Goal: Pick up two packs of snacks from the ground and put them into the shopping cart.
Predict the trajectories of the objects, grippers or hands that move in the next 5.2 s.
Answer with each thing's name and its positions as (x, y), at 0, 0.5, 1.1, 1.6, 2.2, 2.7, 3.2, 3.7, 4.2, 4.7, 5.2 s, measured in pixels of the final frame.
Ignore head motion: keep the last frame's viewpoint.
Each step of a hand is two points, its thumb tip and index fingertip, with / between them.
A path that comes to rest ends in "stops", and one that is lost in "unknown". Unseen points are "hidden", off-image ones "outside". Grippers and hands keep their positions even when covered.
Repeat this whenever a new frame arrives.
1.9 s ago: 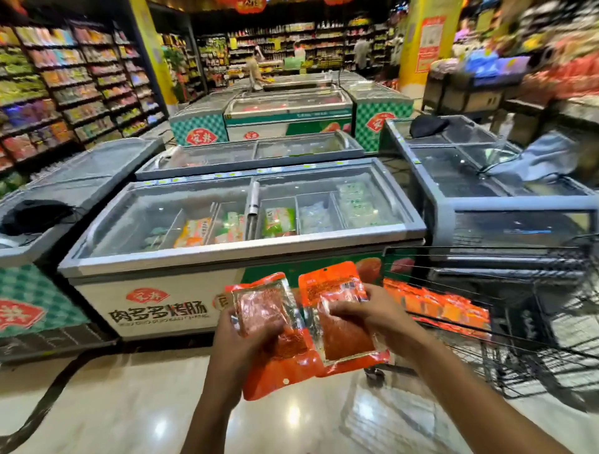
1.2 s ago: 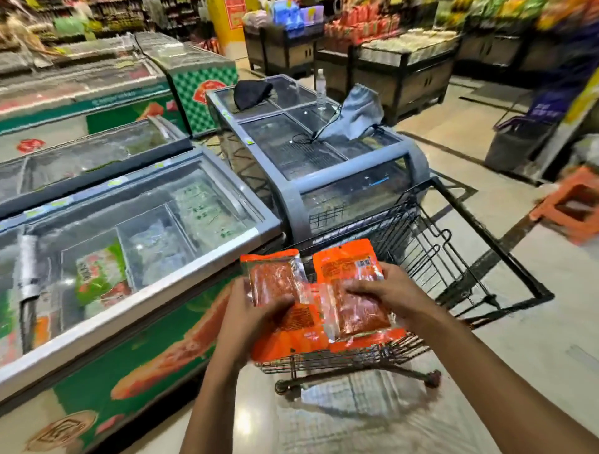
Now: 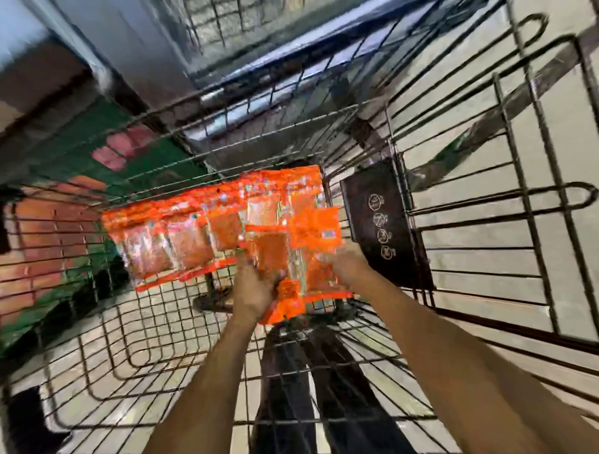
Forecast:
orange snack pack: (276, 273) (280, 289) (284, 292) stops
orange snack pack: (319, 255) (318, 265) (318, 278) stops
left hand: (285, 274)/(268, 267) (276, 286)/(253, 279) (228, 234)/(178, 218) unknown
right hand: (320, 258)/(316, 251) (319, 265)/(338, 261) (314, 227)/(340, 214) unknown

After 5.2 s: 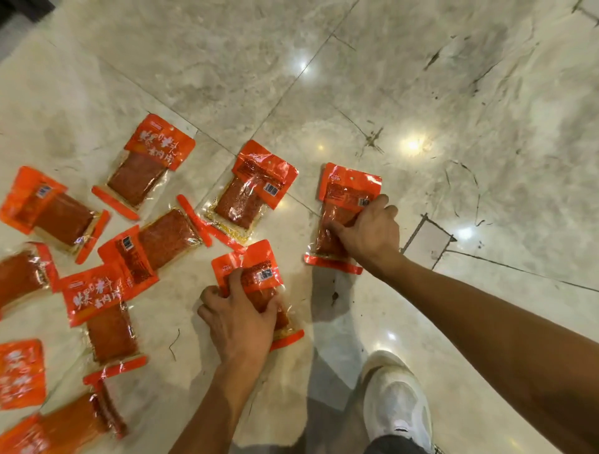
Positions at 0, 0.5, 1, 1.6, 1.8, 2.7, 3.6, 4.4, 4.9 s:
orange snack pack: (341, 218) (334, 222) outside hidden hidden hidden hidden hidden hidden
left hand: (279, 298)/(239, 272) (281, 294)/(251, 265) unknown
right hand: (326, 222)/(374, 206) (319, 230)/(352, 203) unknown

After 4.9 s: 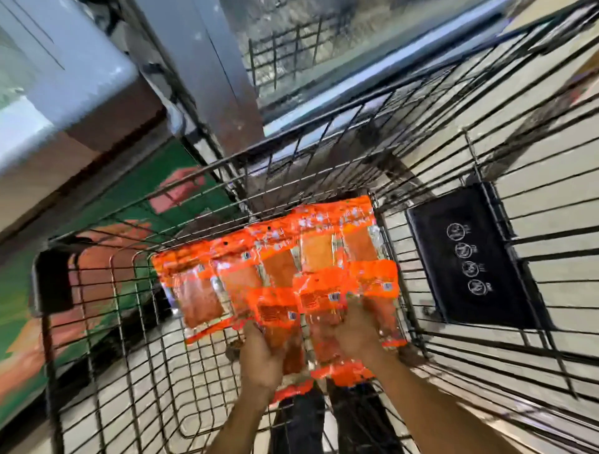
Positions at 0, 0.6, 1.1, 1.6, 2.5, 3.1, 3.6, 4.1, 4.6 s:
left hand: (292, 340)/(268, 324) (272, 341)/(241, 353) unknown
right hand: (310, 332)/(332, 312) (341, 327)/(361, 311) unknown

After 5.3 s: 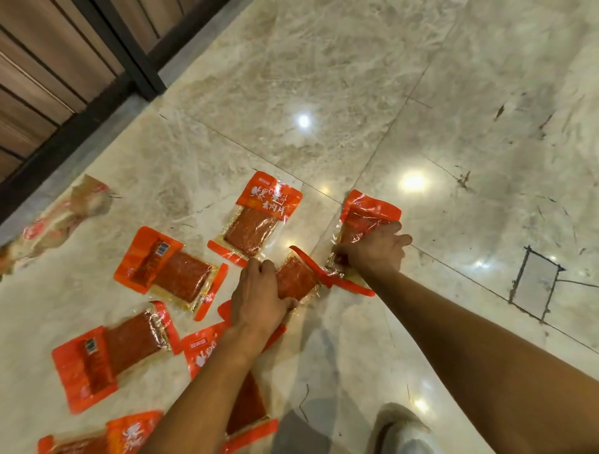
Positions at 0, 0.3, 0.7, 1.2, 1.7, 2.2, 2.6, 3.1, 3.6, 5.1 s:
orange snack pack: (288, 285) (284, 285) (261, 294) hidden hidden hidden hidden hidden hidden hidden
orange snack pack: (361, 241) (363, 244) (501, 164) hidden hidden hidden hidden hidden hidden hidden
left hand: (300, 296)/(272, 265) (292, 288)/(267, 266) (306, 234)/(201, 194) unknown
right hand: (333, 246)/(392, 229) (347, 243)/(375, 232) (497, 148)/(500, 140) unknown

